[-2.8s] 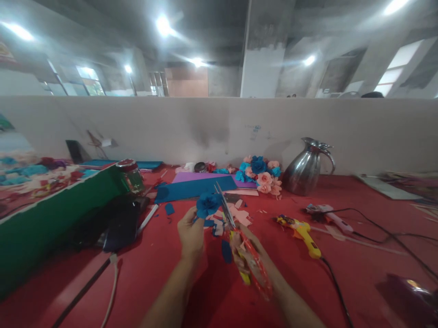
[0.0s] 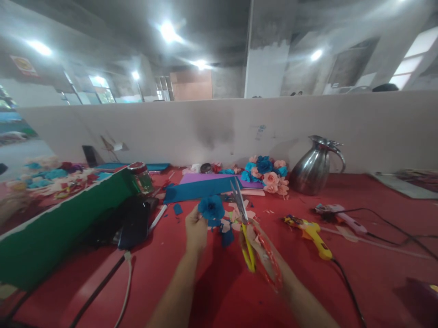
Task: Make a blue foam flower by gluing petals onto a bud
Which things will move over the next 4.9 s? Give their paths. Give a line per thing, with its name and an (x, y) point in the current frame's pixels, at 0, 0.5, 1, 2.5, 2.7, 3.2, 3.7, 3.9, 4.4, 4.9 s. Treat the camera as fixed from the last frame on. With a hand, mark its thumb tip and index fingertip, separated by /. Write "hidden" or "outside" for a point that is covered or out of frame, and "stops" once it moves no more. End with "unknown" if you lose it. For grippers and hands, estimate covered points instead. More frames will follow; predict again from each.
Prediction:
blue foam flower: (211, 209) (216, 205) (216, 202) (227, 212) (237, 221) (240, 224) (235, 217) (220, 204) (215, 202) (215, 201)
scissors with yellow and red handles: hidden (248, 229) (247, 230) (257, 227) (266, 224) (268, 222) (267, 222) (260, 226) (250, 232) (249, 232)
left hand: (213, 210)/(213, 206) (215, 214)/(216, 206) (214, 209)/(214, 206) (226, 216)/(227, 213) (231, 224)/(235, 224) (236, 228)/(235, 232) (235, 221)/(232, 224) (221, 211)/(220, 207) stops

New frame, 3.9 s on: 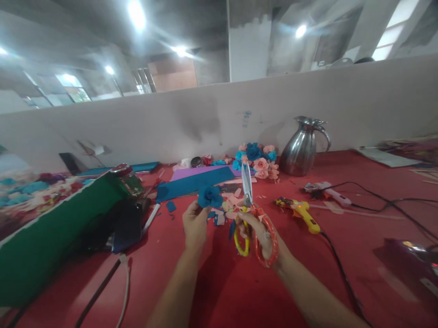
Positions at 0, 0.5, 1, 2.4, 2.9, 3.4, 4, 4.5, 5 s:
blue foam flower: (210, 197) (204, 196) stops
scissors with yellow and red handles: (249, 213) (241, 220) (240, 221) (238, 226) (248, 213) (240, 232) stops
left hand: (211, 204)/(210, 200) (209, 203)/(206, 198) (211, 203)/(208, 200) (207, 203)/(203, 200) (206, 202)/(204, 200) (199, 204)/(199, 202) stops
right hand: (238, 211)/(241, 217) (228, 220)/(229, 214) (232, 216)/(228, 217) (225, 220)/(226, 221) (238, 220)/(240, 209) (228, 227)/(230, 235) (228, 232)/(228, 239) stops

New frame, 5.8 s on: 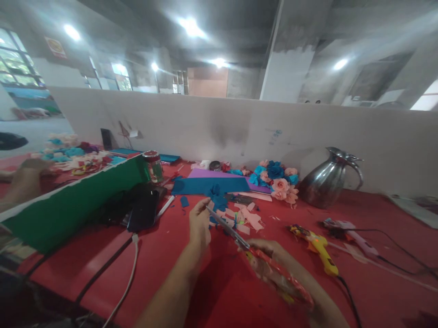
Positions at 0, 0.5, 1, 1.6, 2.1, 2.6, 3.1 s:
blue foam flower: (218, 198) (216, 201) (240, 208) (249, 216) (258, 224) (318, 164) (275, 167)
scissors with yellow and red handles: (252, 252) (251, 236) (248, 239) stops
left hand: (214, 203)/(210, 200) (219, 204)/(217, 204) (242, 215)/(239, 216) unknown
right hand: (248, 258)/(240, 256) (254, 243)/(251, 234) (257, 235)/(249, 232) (268, 226)/(266, 214) (266, 220)/(256, 214) (327, 161)/(320, 159) (288, 169)/(283, 163)

